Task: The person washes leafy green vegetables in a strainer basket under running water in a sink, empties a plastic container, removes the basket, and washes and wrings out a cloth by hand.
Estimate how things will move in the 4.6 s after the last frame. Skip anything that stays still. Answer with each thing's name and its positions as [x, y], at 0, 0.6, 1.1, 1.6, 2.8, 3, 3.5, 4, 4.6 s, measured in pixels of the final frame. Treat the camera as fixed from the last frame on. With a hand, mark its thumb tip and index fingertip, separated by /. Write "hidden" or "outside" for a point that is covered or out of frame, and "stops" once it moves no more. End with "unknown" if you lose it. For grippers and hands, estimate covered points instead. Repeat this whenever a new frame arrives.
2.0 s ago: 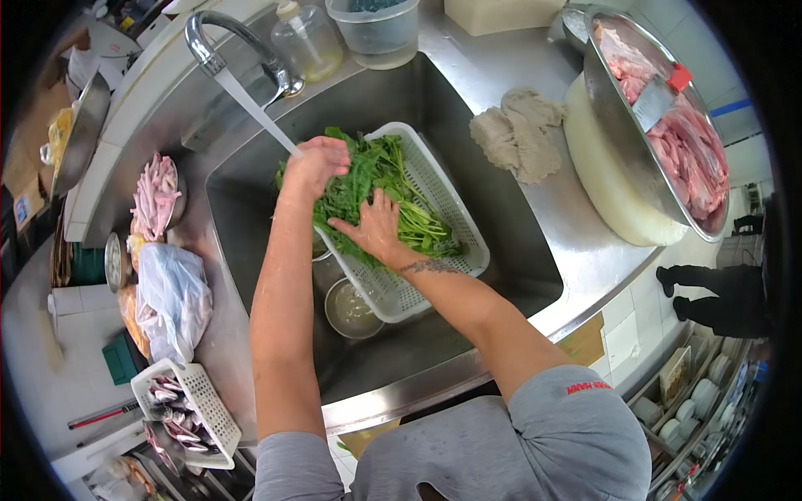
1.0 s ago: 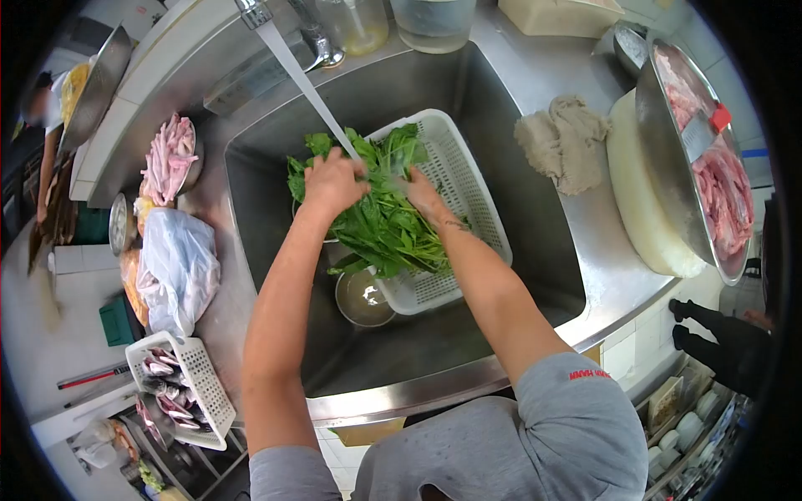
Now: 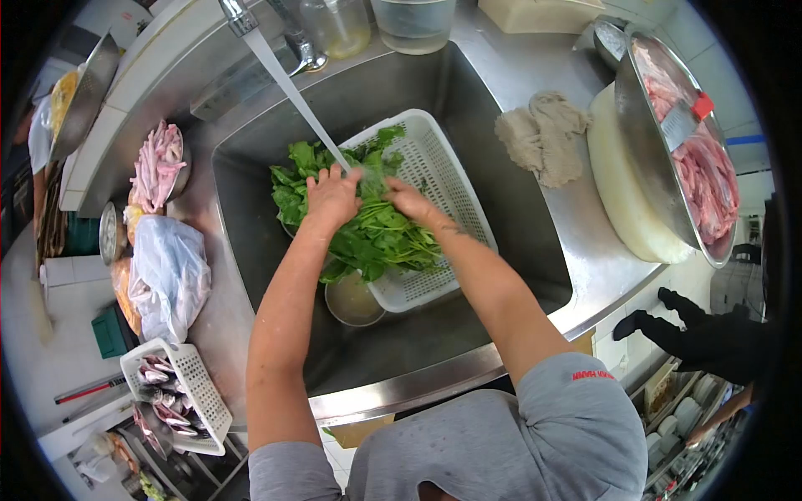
bunch of leafy green vegetables: [361, 215] [360, 218] [360, 213] [364, 216] [365, 216] [367, 211] [398, 188] [406, 185] [414, 190]
left hand: [354, 204]/[356, 172] [355, 207]/[366, 181] [358, 205]/[365, 186] [358, 206]/[366, 184] [313, 160]/[312, 154] [310, 187]/[291, 184] [410, 156]/[384, 143] [358, 198]/[335, 193] [410, 200]/[393, 190]
right hand: [384, 192]/[383, 179] [391, 189]/[380, 189] [432, 201]/[423, 189] [452, 110]/[455, 106] [354, 197]/[376, 155] [377, 172]/[385, 144] [427, 102]/[430, 99] [376, 181]/[353, 163] [401, 157]/[395, 124]

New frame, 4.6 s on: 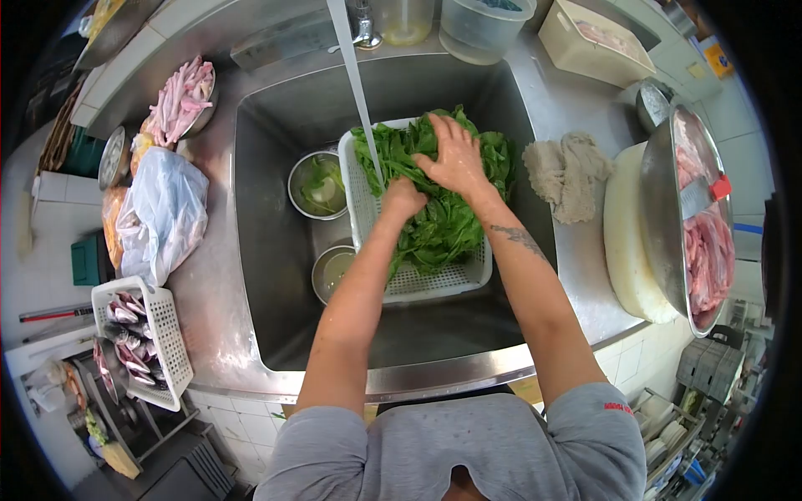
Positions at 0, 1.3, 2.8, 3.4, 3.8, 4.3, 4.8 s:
left hand: [423, 199]/[408, 186] [405, 159]/[400, 155] [377, 218]/[378, 219] [373, 159]/[376, 151] [371, 204]/[367, 205] [359, 181]/[355, 152] [368, 113]/[378, 111]
right hand: [429, 156]/[431, 122] [439, 190]/[434, 177] [418, 162]/[411, 157] [439, 227]/[459, 211] [440, 227]/[456, 203] [442, 225]/[462, 204] [453, 194]/[486, 170]

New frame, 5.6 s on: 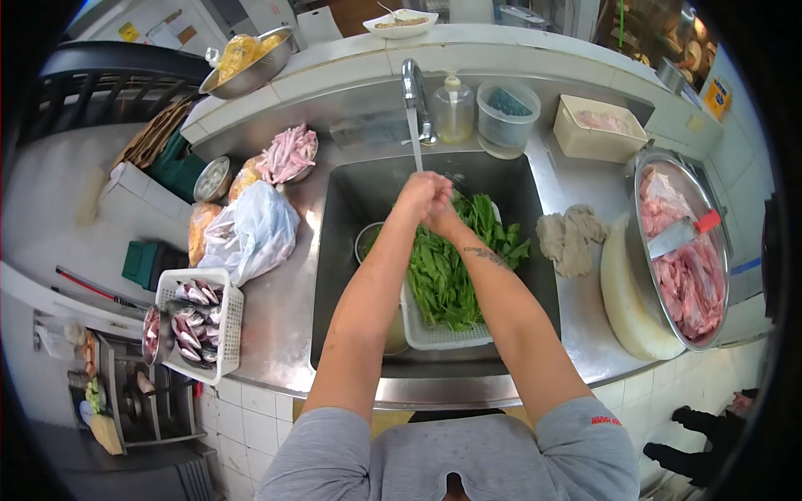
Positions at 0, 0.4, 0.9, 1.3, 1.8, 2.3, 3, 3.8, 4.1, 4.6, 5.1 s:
left hand: [442, 177]/[445, 182] [409, 154]/[423, 162] [419, 146]/[424, 168] [423, 148]/[429, 170] [426, 156]/[430, 172] [435, 183]/[435, 188] [418, 273]/[412, 276] [323, 281]/[312, 273] stops
right hand: [422, 219]/[420, 202] [419, 187]/[417, 191] [552, 204]/[565, 198] [560, 216]/[580, 205] [565, 217]/[579, 205] [566, 223]/[578, 207] stops

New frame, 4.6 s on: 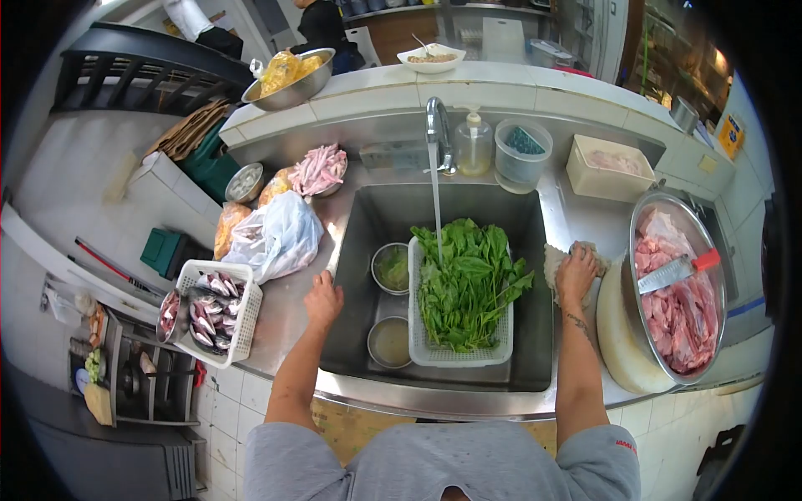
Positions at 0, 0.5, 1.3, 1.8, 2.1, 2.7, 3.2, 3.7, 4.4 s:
left hand: [338, 288]/[329, 281] [338, 288]/[329, 281] [338, 288]/[329, 280] [338, 288]/[329, 279] [338, 288]/[328, 280] [338, 287]/[329, 279] [352, 278]/[342, 271] [443, 186]/[448, 201] [446, 195]/[444, 208]

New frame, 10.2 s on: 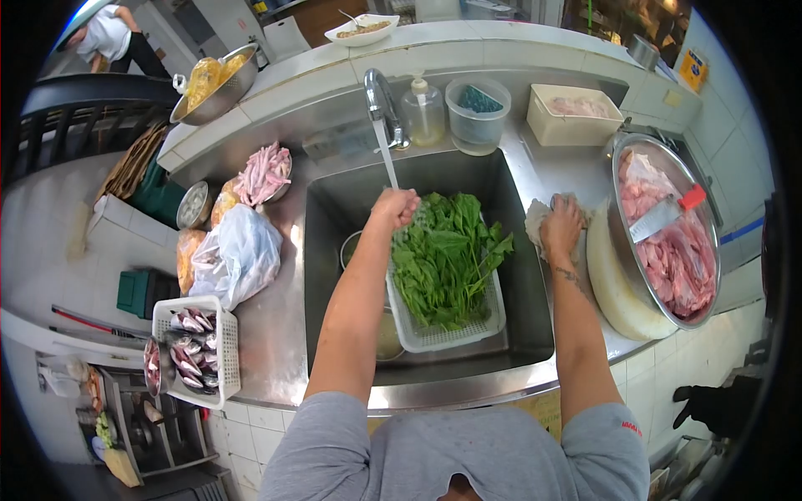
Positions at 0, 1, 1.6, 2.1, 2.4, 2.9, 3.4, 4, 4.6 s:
left hand: [412, 191]/[413, 199] [403, 185]/[407, 191] [406, 185]/[409, 188] [401, 188]/[405, 187] [416, 198]/[419, 201] [418, 197]/[422, 199] [414, 205]/[416, 203] [421, 205]/[422, 203] [412, 212]/[416, 209]
right hand: [555, 211]/[559, 197] [553, 209]/[560, 196] [522, 202]/[527, 184] [405, 211]/[413, 197] [422, 223]/[437, 204] [417, 240]/[427, 223] [416, 218]/[437, 210] [459, 242]/[477, 236] [399, 265]/[416, 256]

